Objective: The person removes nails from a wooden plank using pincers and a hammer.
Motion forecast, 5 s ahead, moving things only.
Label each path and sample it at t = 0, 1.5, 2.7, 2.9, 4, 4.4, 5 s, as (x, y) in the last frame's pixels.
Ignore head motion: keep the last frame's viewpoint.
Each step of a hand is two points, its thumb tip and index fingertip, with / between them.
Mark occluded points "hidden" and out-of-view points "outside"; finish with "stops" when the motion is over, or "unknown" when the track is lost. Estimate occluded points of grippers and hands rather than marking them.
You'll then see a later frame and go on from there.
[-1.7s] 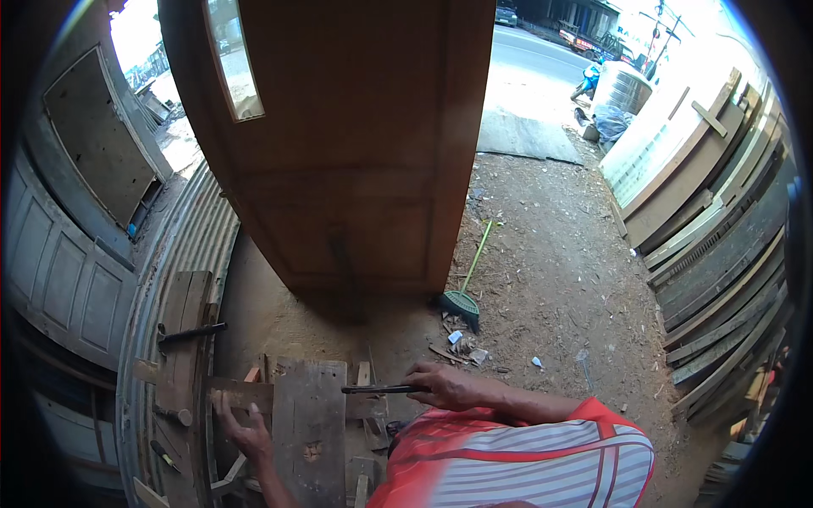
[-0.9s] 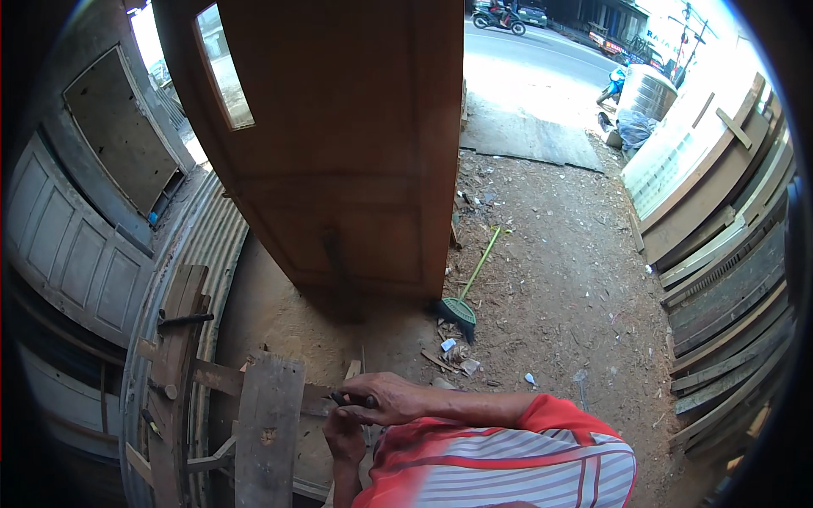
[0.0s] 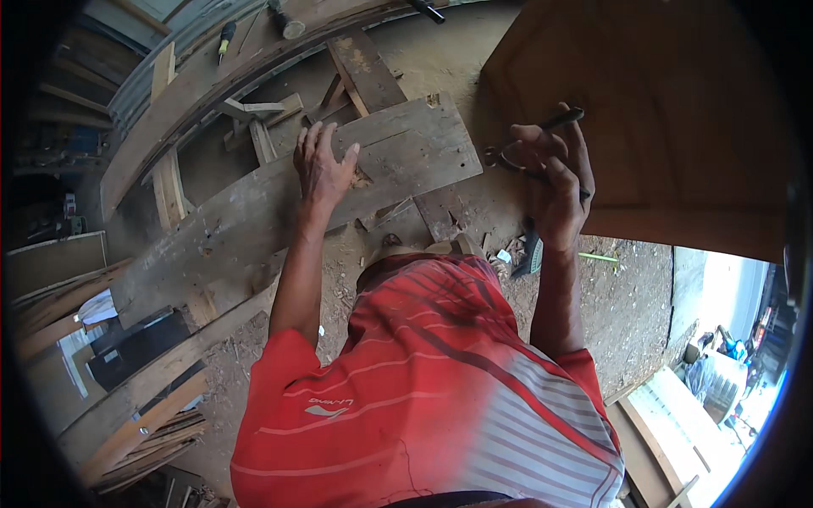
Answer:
black metal pincers: (536, 150) (433, 65) (416, 64) (418, 59) (417, 70) (421, 68) (421, 77)
left hand: (357, 147)/(334, 124) (423, 90)/(423, 83) (409, 102)/(402, 103) (426, 94)/(419, 78) (447, 80)/(456, 72) (449, 82)/(458, 76) (448, 89)/(452, 85)
right hand: (557, 157)/(559, 110) (453, 58)/(452, 24) (457, 23)/(448, 39) (448, 20)/(449, 24) (421, 36)/(422, 32) (426, 33)/(425, 32) (427, 50)/(437, 28)

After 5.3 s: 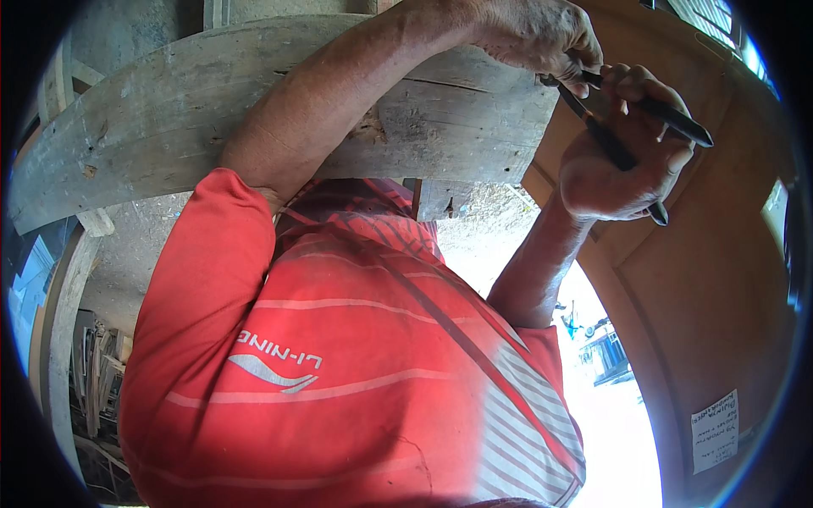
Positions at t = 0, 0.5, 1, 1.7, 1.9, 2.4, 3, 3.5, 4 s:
black metal pincers: (616, 121) (621, 114) (626, 112) (632, 144) (639, 147) (576, 190) (331, 111) stops
left hand: (583, 91)/(581, 80) (511, 45)/(524, 34) (503, 50)/(500, 31) (507, 55)/(503, 31) (511, 56)/(505, 32) (494, 39)/(479, 21) (237, 50)/(205, 25) unknown
right hand: (686, 157)/(658, 87) (699, 158)/(669, 97) (706, 158)/(675, 100) (707, 197)/(683, 144) (723, 211)/(691, 138) (689, 229)/(644, 164) (469, 56)/(496, 44) (675, 17)/(687, 23) unknown

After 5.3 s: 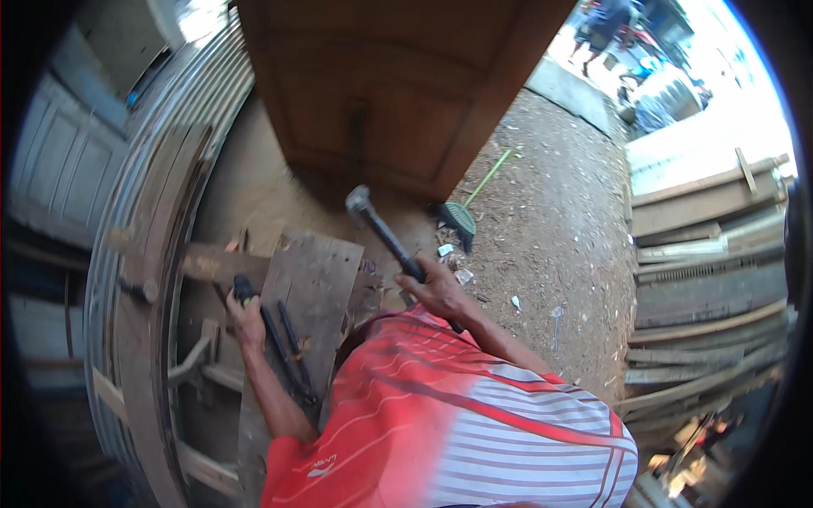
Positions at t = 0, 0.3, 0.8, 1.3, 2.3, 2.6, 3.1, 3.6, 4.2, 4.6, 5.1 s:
black-handled claw hammer: (394, 248) (409, 229) (374, 200) (342, 207) (243, 137) (241, 200) (243, 199) (248, 200) (320, 201) (348, 204) (282, 178)
black and yellow chisel: (244, 292) (204, 287) (250, 228) (249, 228) (259, 223) (259, 223) (261, 223) (261, 222) (262, 240) (252, 233) (259, 234)
left hand: (252, 296)/(235, 285) (221, 286)/(218, 283) (262, 227)/(254, 223) (265, 228)/(252, 220) (277, 224)/(269, 220) (276, 226)/(269, 223) (277, 227)/(268, 224) (278, 227)/(271, 226) (263, 230)/(268, 234) (261, 227)/(258, 227) (280, 230)/(263, 231)
right hand: (401, 278)/(412, 278) (414, 260)/(421, 263) (384, 227)/(395, 231) (359, 229)/(371, 230) (255, 92)/(263, 92) (293, 188)/(292, 178) (287, 179)/(286, 171) (287, 180)/(293, 167) (340, 212)/(356, 206) (367, 219)/(381, 218) (316, 198)/(325, 186)

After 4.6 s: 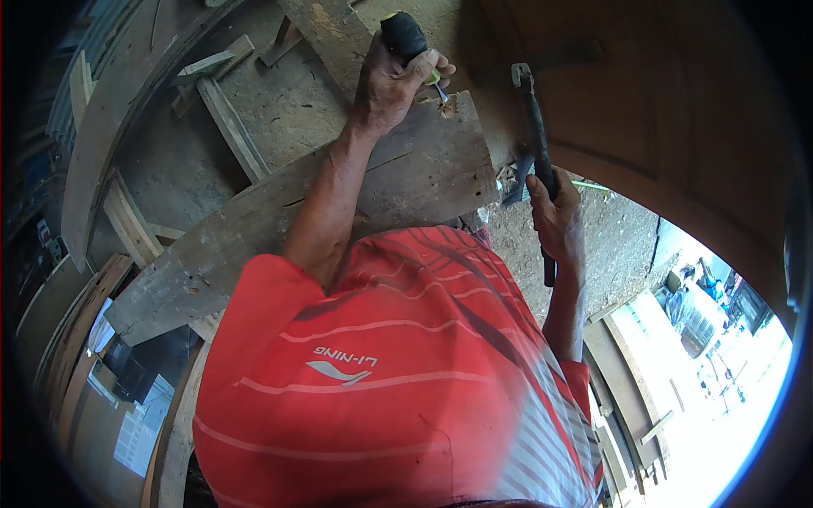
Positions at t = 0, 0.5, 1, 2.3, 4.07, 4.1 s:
black-handled claw hammer: (540, 155) (575, 112) (608, 25) (522, 111) (537, 187) (537, 187)
black and yellow chisel: (417, 53) (425, 62) (431, 59) (420, 59) (532, 124) (532, 140)
left hand: (432, 57)/(425, 48) (448, 82)/(426, 58) (447, 79)/(429, 55) (436, 55)/(435, 63) (521, 125)/(535, 88) (523, 143)/(545, 114)
right hand: (531, 178)/(535, 182) (553, 153)/(565, 144) (604, 69)/(607, 50) (507, 121)/(511, 138) (528, 192)/(522, 205) (528, 191)/(523, 205)

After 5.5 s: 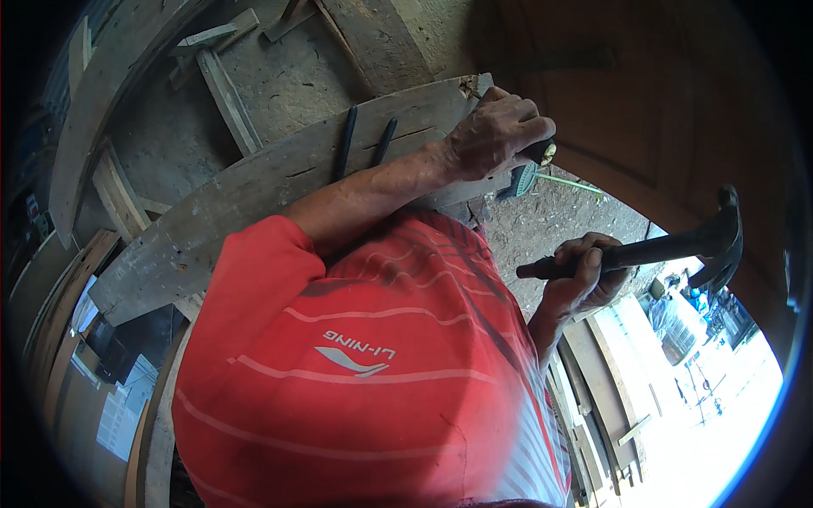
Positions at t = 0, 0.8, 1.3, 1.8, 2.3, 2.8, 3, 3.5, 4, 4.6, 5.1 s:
black-handled claw hammer: (642, 253) (572, 214) (574, 212) (551, 198) (551, 185) (573, 199) (616, 251) (546, 193) (563, 194) (542, 191) (547, 200)
black and yellow chisel: (531, 146) (532, 127) (530, 128) (525, 144) (518, 153) (524, 143) (529, 138) (528, 133) (532, 129) (521, 127) (527, 145)
left hand: (527, 159)/(549, 133) (533, 141)/(540, 117) (531, 144)/(541, 118) (523, 152)/(533, 136) (524, 161)/(539, 154) (528, 152)/(542, 133) (536, 144)/(543, 124) (540, 143)/(544, 119) (538, 140)/(542, 123) (528, 143)/(536, 133) (525, 150)/(531, 140)
right hand: (597, 246)/(601, 236) (542, 231)/(543, 237) (541, 223)/(539, 234) (528, 205)/(523, 218) (539, 195)/(526, 210) (561, 209)/(546, 225) (564, 228)/(551, 234) (538, 209)/(535, 217) (539, 207)/(533, 221) (523, 200)/(520, 218) (530, 208)/(524, 224)

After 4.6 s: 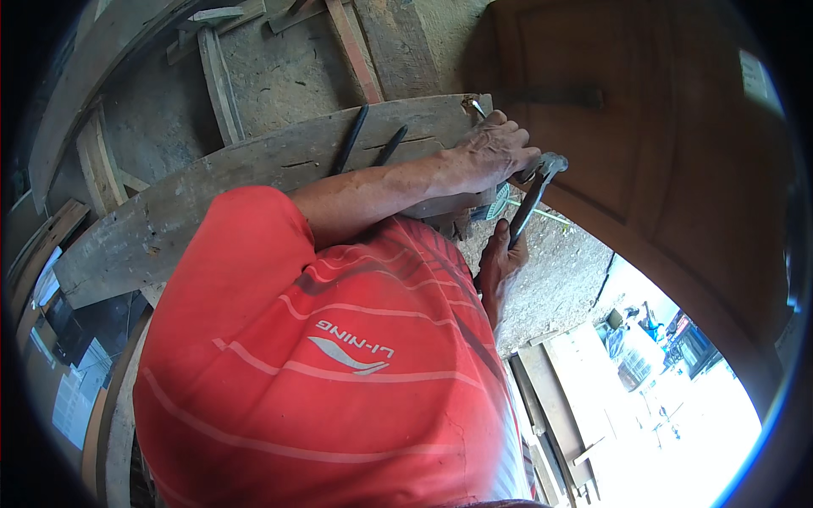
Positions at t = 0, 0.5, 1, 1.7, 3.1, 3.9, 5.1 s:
black-handled claw hammer: (523, 213) (526, 222) (561, 250) (511, 211) (508, 218) (504, 209) outside
black and yellow chisel: (511, 152) (516, 170) (521, 162) (513, 154) (507, 150) outside outside
left hand: (515, 168)/(524, 159) (512, 174)/(520, 166) (519, 173)/(522, 154) (515, 168)/(518, 154) (502, 157)/(520, 145) outside (367, 170)/(343, 121)
right hand: (505, 221)/(499, 237) (510, 228)/(502, 244) (541, 247)/(525, 256) (493, 221)/(491, 231) (487, 223)/(482, 224) (486, 225)/(482, 233) outside

